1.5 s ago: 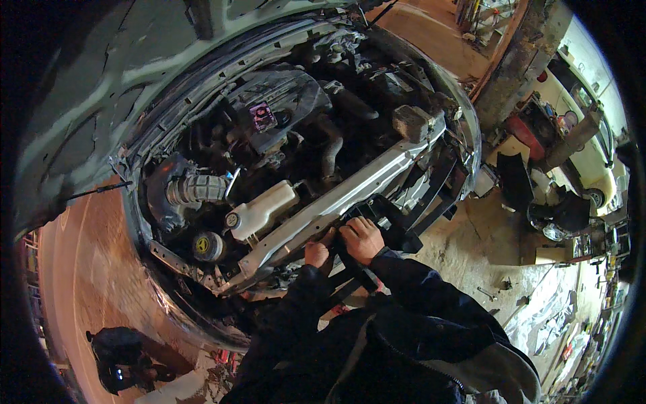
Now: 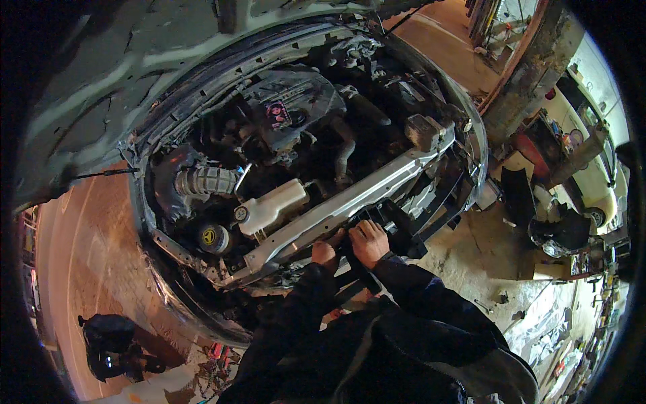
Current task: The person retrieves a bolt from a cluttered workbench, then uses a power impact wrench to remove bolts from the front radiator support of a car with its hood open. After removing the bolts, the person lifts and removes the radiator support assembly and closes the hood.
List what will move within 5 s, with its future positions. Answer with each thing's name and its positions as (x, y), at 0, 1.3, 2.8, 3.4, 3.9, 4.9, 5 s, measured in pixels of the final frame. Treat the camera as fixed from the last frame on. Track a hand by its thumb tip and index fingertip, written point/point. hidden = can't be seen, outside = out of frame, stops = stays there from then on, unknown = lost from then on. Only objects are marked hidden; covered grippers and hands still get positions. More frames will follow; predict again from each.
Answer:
left hand: (342, 233)/(342, 227) (341, 233)/(342, 227) (343, 234)/(344, 228) (342, 232)/(344, 226) (342, 233)/(343, 226) (327, 248)/(323, 238) (326, 251)/(325, 239)
right hand: (353, 236)/(353, 232) (351, 235)/(352, 230) (353, 234)/(353, 229) (353, 234)/(352, 229) (355, 234)/(353, 228) (441, 120)/(435, 122) (439, 116)/(431, 115)

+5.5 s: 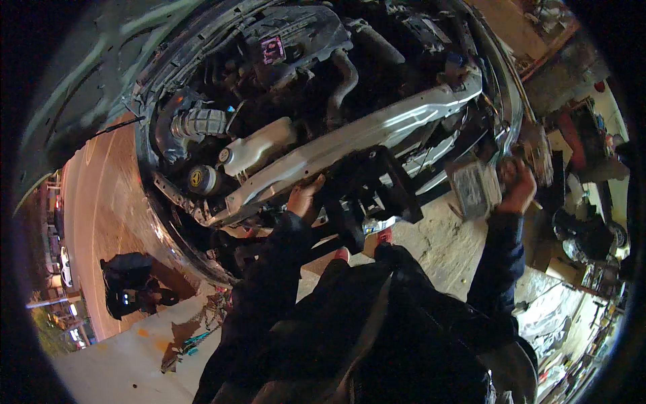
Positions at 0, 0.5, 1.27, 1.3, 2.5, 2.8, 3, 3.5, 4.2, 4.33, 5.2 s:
cordless impact wrench with long extension: (510, 172) (434, 312) (400, 288) (400, 288) (402, 286) (400, 288) (396, 288) (394, 287) (393, 283) (394, 282) (387, 285)
left hand: (322, 178)/(321, 171) (327, 174)/(328, 163) (324, 166)/(324, 156) stops
right hand: (521, 161)/(513, 154) (436, 308)/(425, 295) (386, 288)/(387, 277) (385, 289)/(386, 277) (385, 287)/(388, 280) (386, 287)/(387, 283) (382, 286)/(381, 278) (378, 286)/(378, 277) (380, 286)/(375, 279) (381, 285)/(376, 279) (379, 291)/(375, 284)

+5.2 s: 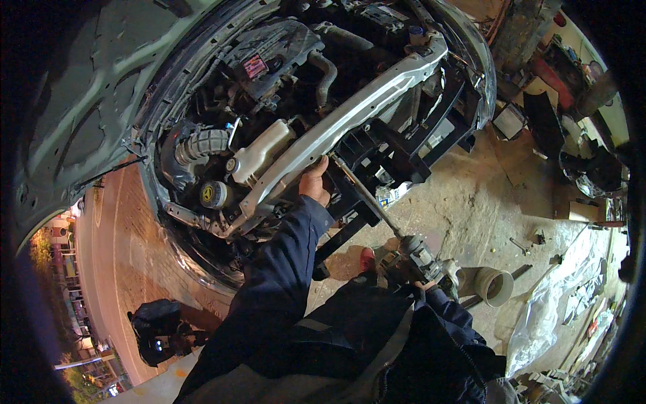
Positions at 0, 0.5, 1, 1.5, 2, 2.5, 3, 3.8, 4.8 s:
cordless impact wrench with long extension: (417, 260) (413, 262) (406, 266) (407, 264) (417, 260) (418, 262) (417, 264) (444, 246) (453, 277)
left hand: (323, 156)/(323, 150) (322, 156)/(324, 152) (323, 155)/(323, 151) (321, 155)/(320, 149) (323, 155)/(322, 150) (323, 157)/(322, 151) (322, 157)/(323, 151) (232, 255)/(229, 249) (240, 229)/(230, 227)
right hand: (411, 272)/(406, 267) (404, 256)/(396, 253) (404, 252)/(394, 250) (400, 263)/(393, 252) (398, 265)/(397, 255) (401, 258)/(401, 250) (407, 264)/(405, 251) (431, 254)/(432, 240) (443, 281)/(443, 271)

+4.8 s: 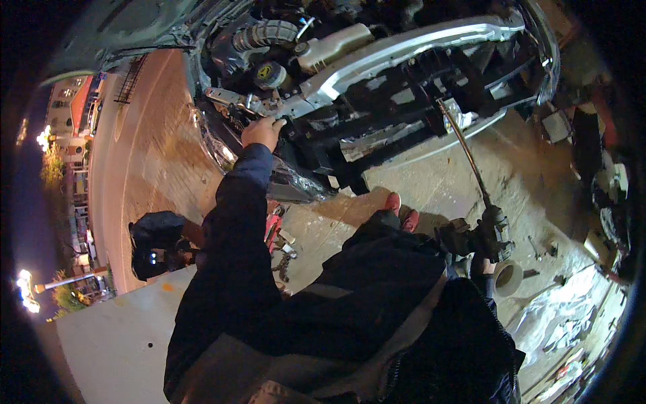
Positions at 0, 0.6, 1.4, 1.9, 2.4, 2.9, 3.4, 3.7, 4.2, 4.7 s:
cordless impact wrench with long extension: (488, 235) (478, 275) (408, 304) (413, 300) (412, 300) (412, 302) (410, 295) (408, 296) (416, 292) (420, 284)
left hand: (285, 121)/(273, 119) (277, 121)/(274, 119) (311, 188)/(316, 175) (329, 202)/(338, 183) (323, 200)/(329, 188) (328, 193)/(336, 182) (328, 191)/(336, 187) (327, 187)/(336, 182) (313, 203)/(333, 178) (311, 199)/(326, 181)
right hand: (477, 236)/(479, 226) (446, 257)/(453, 248) (397, 294)/(408, 290) (398, 292)/(409, 290) (400, 293)/(414, 288) (397, 295)/(412, 290) (397, 290)/(409, 285) (394, 290)/(409, 285) (403, 286)/(416, 281) (404, 280)/(421, 273)

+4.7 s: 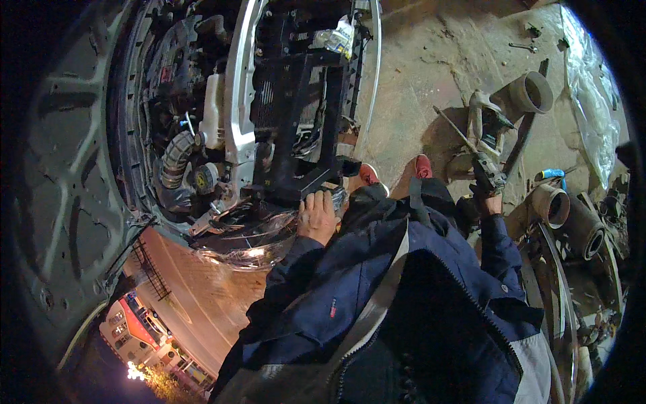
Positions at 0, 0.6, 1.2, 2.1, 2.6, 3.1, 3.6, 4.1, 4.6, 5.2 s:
cordless impact wrench with long extension: (487, 177) (469, 172) (476, 165) (477, 172) (470, 160) (468, 163) (472, 165) (470, 159) (519, 147) (461, 103)
left hand: (334, 217)/(327, 194) (321, 207)/(328, 195) (313, 180)/(272, 152) (238, 202)/(211, 206) (234, 217)/(217, 215) (249, 194)/(212, 188) (281, 207)/(260, 194) (279, 202)/(266, 194) (282, 198)/(252, 195) (282, 199)/(248, 188)
right hand: (472, 189)/(477, 169) (458, 186)/(462, 172) (464, 178)/(467, 165) (463, 178)/(466, 161) (463, 175)/(465, 158) (463, 175)/(465, 160) (465, 177)/(467, 163) (468, 168)/(469, 155) (481, 151)/(482, 140) (451, 115)/(446, 107)

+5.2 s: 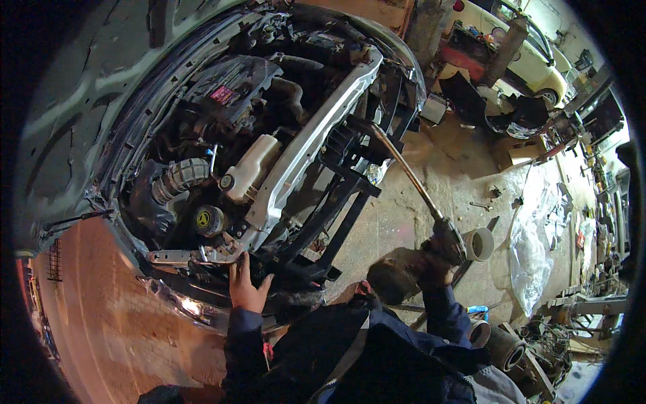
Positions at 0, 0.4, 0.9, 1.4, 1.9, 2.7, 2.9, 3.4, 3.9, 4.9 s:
cordless impact wrench with long extension: (442, 249) (380, 188) (329, 145) (325, 146) (336, 147) (328, 149) stops
left hand: (269, 277)/(244, 252) (272, 278)/(246, 252) (268, 286)/(245, 258) (264, 288)/(242, 261) (272, 279)/(246, 254) (273, 279)/(243, 257) (274, 277)/(243, 253) (272, 276)/(246, 251) (273, 275)/(247, 251) (259, 261)/(249, 247)
right hand: (427, 256)/(424, 249) (381, 185)/(371, 182) (323, 135)/(318, 140) (324, 137)/(314, 139) (337, 149)/(336, 155) (285, 263)/(276, 245) (283, 269)/(274, 250) (285, 269)/(274, 250) (286, 270)/(278, 252) (286, 270)/(282, 253)

